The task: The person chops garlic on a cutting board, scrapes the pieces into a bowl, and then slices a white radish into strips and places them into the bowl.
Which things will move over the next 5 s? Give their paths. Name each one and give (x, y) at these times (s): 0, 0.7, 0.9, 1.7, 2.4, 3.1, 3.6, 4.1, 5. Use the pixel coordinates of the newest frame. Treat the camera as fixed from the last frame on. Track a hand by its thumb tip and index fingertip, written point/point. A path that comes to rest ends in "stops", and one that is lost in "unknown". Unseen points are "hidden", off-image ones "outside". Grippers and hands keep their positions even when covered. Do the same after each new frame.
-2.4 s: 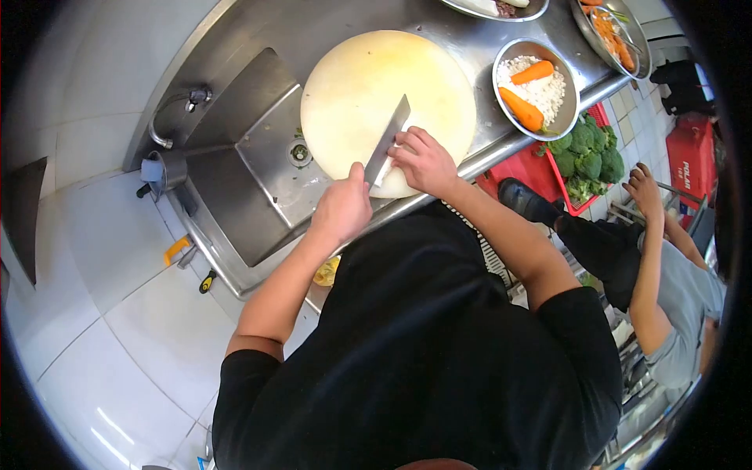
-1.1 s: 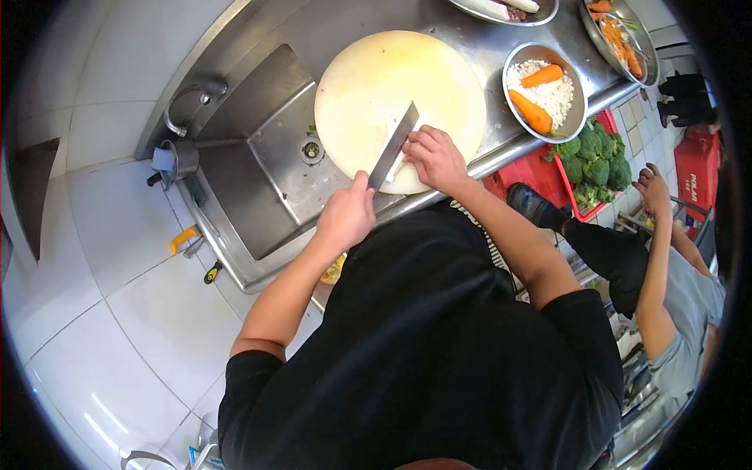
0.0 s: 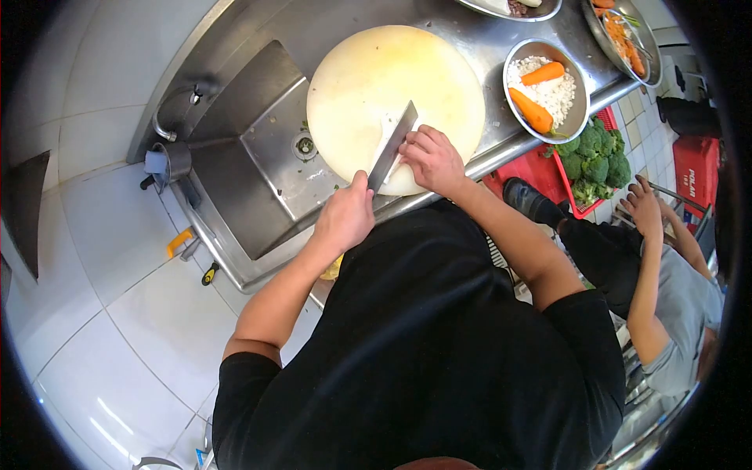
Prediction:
steel cleaver: (390, 149) (403, 140) (409, 134) (381, 174) (399, 151) (395, 161) (394, 166) (405, 150) (405, 154)
white radish pieces: (397, 161) (400, 153) (406, 149) (410, 141) (410, 164) (404, 164) (404, 162) (405, 163) (412, 169)
left hand: (371, 193)/(361, 187) (381, 184)/(375, 175) (388, 178)/(379, 168) (363, 210)/(354, 200) (385, 192)/(377, 183) (376, 205)/(368, 198) (373, 208)/(364, 200) (383, 189)/(373, 183) (386, 196)/(377, 189)
right hand: (405, 160)/(402, 149) (416, 154)/(405, 148) (420, 149)/(410, 143) (422, 144)/(419, 135) (422, 165)/(418, 159) (425, 161)/(412, 156) (423, 158)/(413, 155) (423, 157)/(416, 154) (425, 162)/(423, 155)

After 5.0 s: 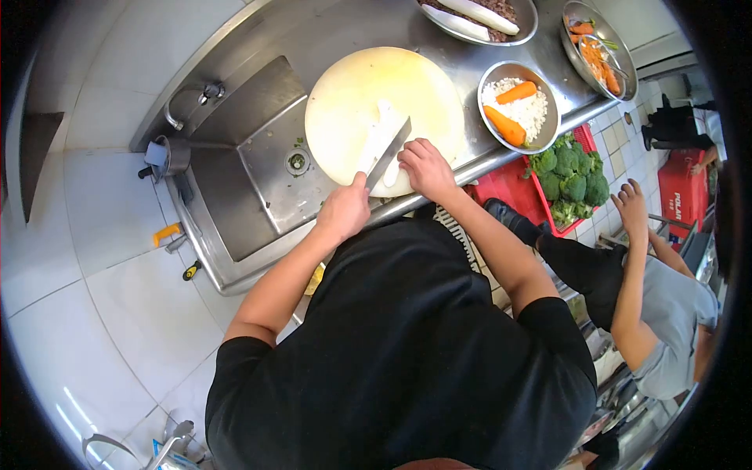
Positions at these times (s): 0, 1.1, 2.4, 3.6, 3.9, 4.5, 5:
steel cleaver: (387, 155) (402, 159) (362, 140) (383, 160) (390, 166) (393, 164) (386, 144)
white radish pieces: (392, 172) (412, 158) (390, 163) (411, 173) (405, 172) (400, 171) (398, 174)
left hand: (367, 192)/(360, 186) (385, 193)/(376, 189) (347, 173)/(339, 170) (366, 190)/(359, 186) (371, 199)/(364, 196) (376, 202)/(367, 195) (366, 186)/(362, 177)
right hand: (404, 165)/(403, 159) (423, 156)/(418, 153) (399, 161)/(391, 151) (423, 177)/(417, 172) (410, 171)/(407, 167) (405, 172)/(404, 170) (401, 172)/(402, 164)

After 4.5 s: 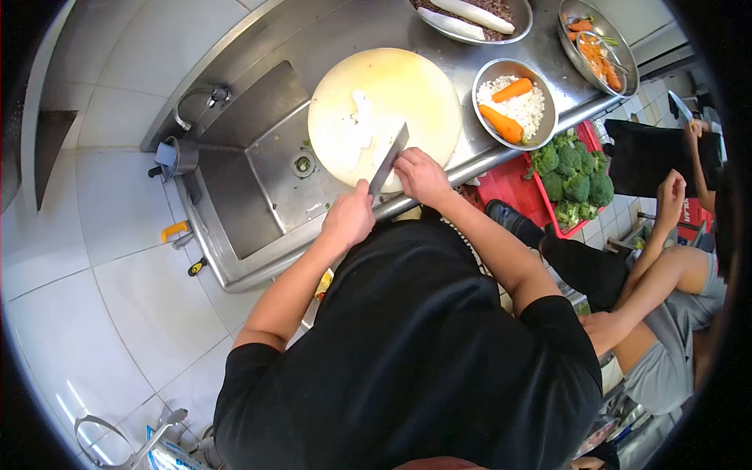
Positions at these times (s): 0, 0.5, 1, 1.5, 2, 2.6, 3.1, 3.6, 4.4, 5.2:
steel cleaver: (388, 161) (380, 141) (359, 146) (356, 192) (314, 174) (292, 163) (281, 148) (302, 155) (299, 152) (300, 147)
white radish pieces: (396, 168) (394, 171) (393, 151) (386, 152) (378, 154) (378, 154) (344, 153) (354, 144) (382, 143) (367, 142)
left hand: (371, 198)/(363, 191) (360, 182)/(357, 173) (339, 190)/(338, 165) (323, 221)/(333, 198) (302, 209)/(301, 207) (285, 196)/(283, 190) (272, 183)/(271, 177) (287, 190)/(286, 186) (290, 179)/(287, 180) (287, 183)/(284, 184)
right hand: (401, 169)/(399, 167) (396, 169)/(398, 162) (415, 130)/(414, 111) (386, 143)/(388, 140) (358, 121)/(379, 101) (356, 128)/(361, 117) (327, 152)/(334, 145) (343, 146)/(351, 138) (375, 105)/(386, 93) (345, 133)/(352, 125)

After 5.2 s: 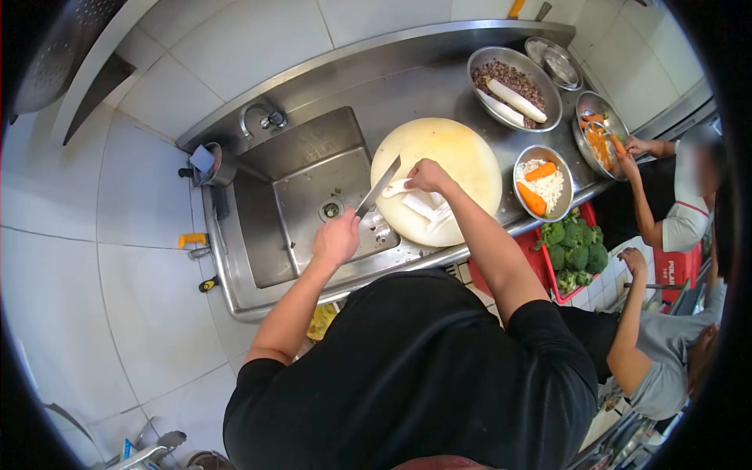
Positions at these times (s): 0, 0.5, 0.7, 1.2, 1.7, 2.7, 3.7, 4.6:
steel cleaver: (376, 189) (358, 198) (347, 188) (375, 201) (425, 227) (446, 231) (455, 216) (443, 185)
white radish pieces: (417, 200) (428, 198) (429, 197) (434, 190) (446, 231) (444, 231) (445, 232) (437, 212)
left hand: (357, 220)/(350, 220) (351, 221)/(346, 219) (343, 221)/(336, 219) (361, 225)/(356, 221) (406, 246)/(401, 243) (427, 254)/(421, 246) (438, 239)/(429, 236) (426, 211)/(417, 210)
right hand: (406, 187)/(411, 181) (429, 180)/(433, 173) (436, 186)/(439, 177) (433, 175)/(438, 173) (463, 236)/(460, 232) (464, 233)/(462, 232) (467, 235)/(461, 228) (447, 221)/(449, 210)

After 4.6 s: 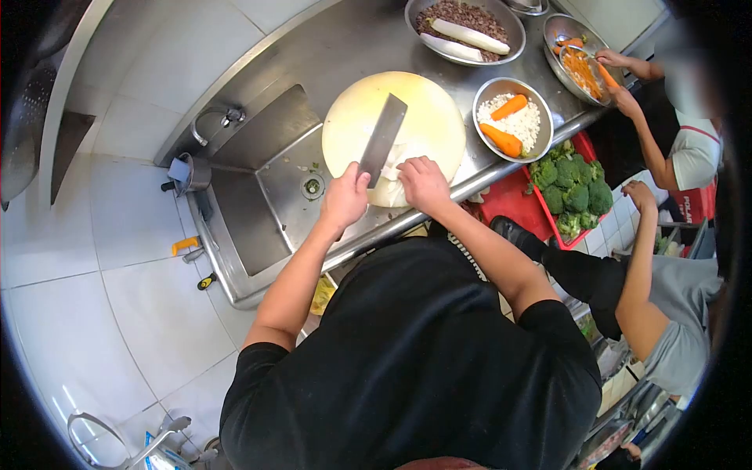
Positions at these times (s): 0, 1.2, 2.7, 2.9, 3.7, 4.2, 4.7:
steel cleaver: (381, 143) (381, 172) (393, 189) (393, 185) (399, 189) (375, 172) (389, 178)
white radish pieces: (394, 172) (396, 188) (402, 186) (402, 187) (376, 164) (395, 187) (396, 186)
left hand: (367, 175)/(359, 175) (360, 194)/(356, 190) (371, 219)/(365, 214) (371, 214)/(366, 208) (382, 206)/(374, 204) (358, 197)/(353, 195) (366, 210)/(362, 206)
right hand: (401, 179)/(401, 168) (410, 194)/(407, 188) (412, 190)/(411, 185) (413, 190)/(411, 185) (367, 133)/(376, 129) (408, 189)/(397, 176) (403, 190)/(402, 187)

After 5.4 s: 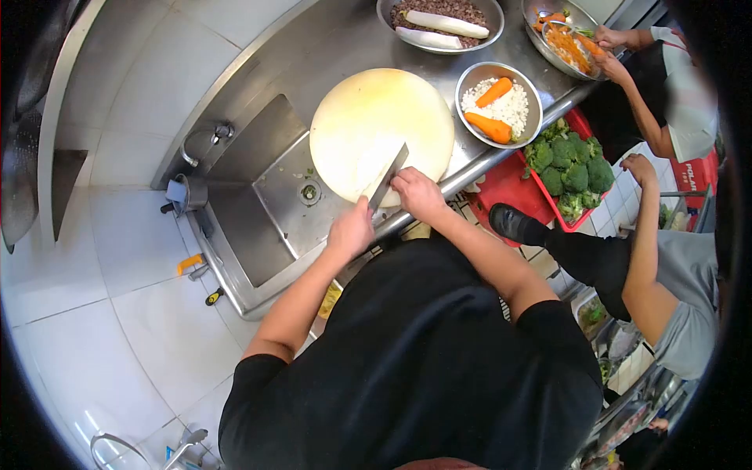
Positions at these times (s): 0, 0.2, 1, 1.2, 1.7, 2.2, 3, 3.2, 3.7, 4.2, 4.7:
steel cleaver: (387, 179) (387, 184) (321, 159) (300, 172) (297, 194) (321, 174) (347, 181) (355, 175) (313, 176) (321, 163) (325, 163)
white radish pieces: (390, 187) (391, 187) (348, 189) (354, 183) (362, 170) (355, 164) (348, 162) (350, 159) (370, 166) (370, 159) (361, 158)
left hand: (370, 214)/(364, 207) (371, 217)/(364, 214) (313, 195)/(309, 199) (295, 209)/(293, 212) (291, 223)/(289, 226) (315, 199)/(314, 200) (330, 201)/(325, 191) (322, 202)/(317, 192) (306, 205)/(301, 200) (315, 207)/(312, 199) (318, 197)/(315, 189)
right hand: (401, 190)/(396, 186) (403, 189)/(399, 187) (364, 208)/(353, 203) (355, 172)/(346, 168) (367, 185)/(359, 151) (357, 189)/(375, 144) (358, 163)/(352, 133) (360, 149)/(365, 144) (368, 187)/(385, 133) (364, 176)/(385, 138) (358, 157)/(359, 147)

